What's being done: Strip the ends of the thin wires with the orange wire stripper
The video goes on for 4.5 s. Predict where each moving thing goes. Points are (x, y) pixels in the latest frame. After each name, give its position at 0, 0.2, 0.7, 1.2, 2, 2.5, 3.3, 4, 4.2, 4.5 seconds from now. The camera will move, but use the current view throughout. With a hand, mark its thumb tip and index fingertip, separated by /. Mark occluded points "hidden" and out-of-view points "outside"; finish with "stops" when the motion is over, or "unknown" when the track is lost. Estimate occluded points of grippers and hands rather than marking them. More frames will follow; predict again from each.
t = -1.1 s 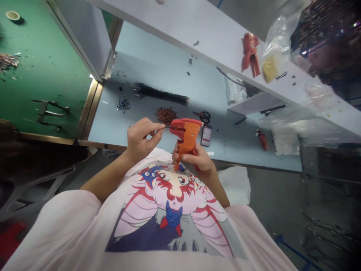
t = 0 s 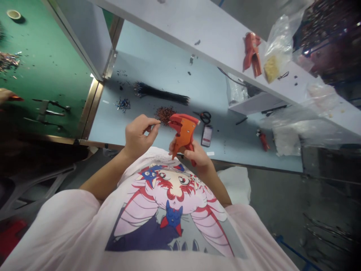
orange wire stripper: (184, 132) (197, 119) (192, 116) (203, 105) (179, 127) (179, 128) (179, 127) (173, 123) (177, 128) (183, 137)
thin black wire: (150, 127) (149, 128) (147, 130) (134, 124) (153, 129) (157, 136) (158, 134) (158, 123) (147, 122) hidden
left hand: (158, 126)/(160, 125) (157, 126)/(159, 124) (163, 133)/(166, 132) (142, 120)/(142, 120) (164, 128)/(166, 127) (164, 134)/(171, 131) (168, 133)/(173, 132) (162, 124)/(163, 123) (153, 123)/(154, 122) (145, 124)/(143, 128)
right hand: (184, 153)/(175, 143) (183, 136)/(183, 129) (176, 129)/(178, 125) (188, 117)/(196, 111) (179, 144)/(168, 141) (181, 144)/(171, 146) (181, 139)/(175, 144) (176, 121)/(173, 125) (178, 124)/(176, 126) (183, 135)/(182, 137)

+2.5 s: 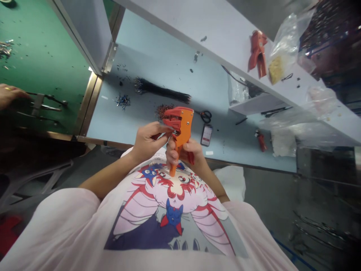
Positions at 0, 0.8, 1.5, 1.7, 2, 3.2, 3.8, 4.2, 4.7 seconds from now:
orange wire stripper: (182, 129) (182, 128) (174, 121) (178, 126) (183, 136) (180, 121) (185, 116) (195, 129) (239, 126)
thin black wire: (159, 135) (160, 134) (158, 121) (148, 120) hidden hidden (166, 124) (171, 132) (179, 133)
left hand: (167, 134)/(173, 131) (171, 132)/(176, 132) (163, 122)/(164, 121) (153, 120)/(154, 120) (145, 122)/(143, 125) (159, 110)/(158, 113) (164, 123)/(164, 125) (173, 136)/(173, 134) (156, 138)/(159, 137)
right hand: (185, 145)/(173, 146) (184, 139)/(177, 145) (177, 120)/(174, 124) (179, 123)/(177, 125) (183, 134)/(183, 136) (173, 125)/(175, 123) (171, 126)/(174, 122) (177, 136)/(180, 134) (214, 130)/(219, 127)

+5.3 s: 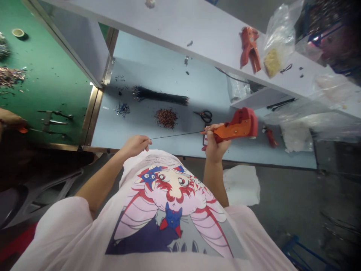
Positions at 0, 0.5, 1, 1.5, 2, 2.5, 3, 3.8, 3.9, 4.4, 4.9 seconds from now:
orange wire stripper: (236, 127) (193, 134) (220, 132) (181, 137) (184, 139) (182, 141) (182, 140) (185, 134) (187, 131) (182, 138) (179, 139)
thin black wire: (175, 135) (171, 142) (177, 137) (162, 143) (146, 137) (144, 138) (144, 138) (147, 136) (147, 136) (144, 134) (146, 137)
left hand: (149, 142)/(150, 147) (168, 163)/(177, 151) (160, 142)/(162, 144) (169, 143)/(169, 147) (156, 134)/(157, 132) (160, 135)/(161, 134) (160, 135)/(161, 134) (155, 132)/(157, 132) (155, 133)/(157, 132) (152, 133)/(153, 132) (156, 135)/(156, 136)
right hand: (209, 130)/(212, 129) (178, 140)/(179, 135) (198, 135)/(199, 131) (173, 146)/(173, 139) (177, 153)/(173, 149) (176, 157)/(172, 154) (175, 155)/(176, 158) (178, 149)/(180, 134) (180, 148)/(181, 133) (176, 154)/(171, 143) (172, 157)/(167, 148)

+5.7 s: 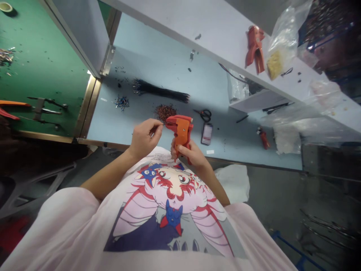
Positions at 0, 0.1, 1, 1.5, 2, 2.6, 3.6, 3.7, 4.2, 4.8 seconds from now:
orange wire stripper: (182, 132) (182, 133) (185, 134) (182, 131) (199, 120) (210, 117) (184, 114) (184, 114) (182, 123) (183, 133)
thin black wire: (152, 131) (151, 131) (131, 127) (129, 129) (130, 130) (145, 133) (160, 127) (160, 123) (146, 122) (142, 128)
left hand: (161, 127)/(163, 128) (160, 126)/(162, 128) (160, 131)/(162, 129) (160, 128)/(162, 127) (161, 132)/(163, 131) (163, 134)/(165, 135) (165, 128)/(165, 127) (164, 124)/(166, 122) (154, 120)/(154, 122) (160, 127)/(160, 127)
right hand: (177, 146)/(174, 146) (179, 150)/(173, 143) (180, 157)/(175, 150) (179, 146)/(179, 151) (179, 137)/(182, 131) (184, 129)/(189, 124) (177, 131)/(174, 119) (176, 132)/(173, 119) (177, 136)/(176, 130) (178, 147)/(169, 139)

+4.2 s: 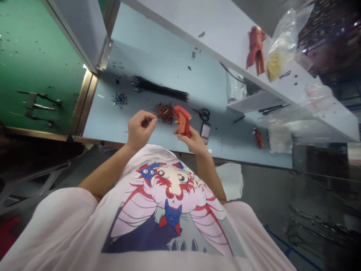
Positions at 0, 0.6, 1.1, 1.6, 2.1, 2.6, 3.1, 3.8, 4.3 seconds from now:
orange wire stripper: (183, 123) (184, 133) (185, 133) (184, 129) (189, 125) (166, 140) stops
thin black wire: (147, 121) (143, 127) (141, 127) (139, 126) (142, 126) (143, 129) (148, 133) (135, 125) (157, 128)
left hand: (155, 119)/(155, 121) (161, 126)/(162, 126) (162, 127)/(165, 124) (162, 125)/(164, 123) (157, 121)/(158, 122) (155, 124)/(156, 125) (161, 132)/(162, 133) (141, 125)/(140, 125) (159, 129)/(158, 130)
right hand: (178, 135)/(176, 129) (180, 147)/(170, 139) (181, 149)/(171, 142) (178, 141)/(178, 147) (182, 134)/(181, 131) (169, 145)/(170, 138) (174, 132)/(172, 128) (192, 127)/(189, 127) (168, 131)/(166, 124)

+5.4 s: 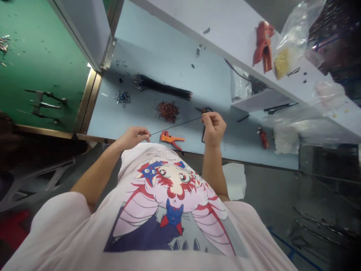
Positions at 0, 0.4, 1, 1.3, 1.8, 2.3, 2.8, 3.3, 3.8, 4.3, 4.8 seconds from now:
orange wire stripper: (169, 139) (169, 139) (169, 139) (169, 139) (174, 136) (193, 126) (199, 128) (198, 128) (198, 120) (187, 116) (189, 124)
thin black wire: (175, 126) (162, 133) (150, 126) (149, 122) (150, 118) (160, 126) (166, 132) (167, 133) (167, 131) (156, 122) (130, 122)
left hand: (150, 136)/(150, 139) (159, 145)/(161, 132) (157, 127)/(157, 127) (157, 122)/(157, 121) (160, 119)/(158, 118) (170, 125)/(171, 124) (176, 131)/(178, 133) (177, 133)/(180, 133) (178, 132)/(180, 131) (162, 122)/(165, 122) (150, 117)/(151, 113)
right hand: (206, 115)/(204, 116) (179, 124)/(179, 127) (177, 132)/(176, 132) (175, 129)/(174, 127) (175, 143)/(174, 137) (185, 132)/(176, 130) (187, 136)/(179, 137) (187, 138)/(180, 142) (186, 136)/(181, 141) (185, 121)/(178, 124) (183, 130)/(179, 130)

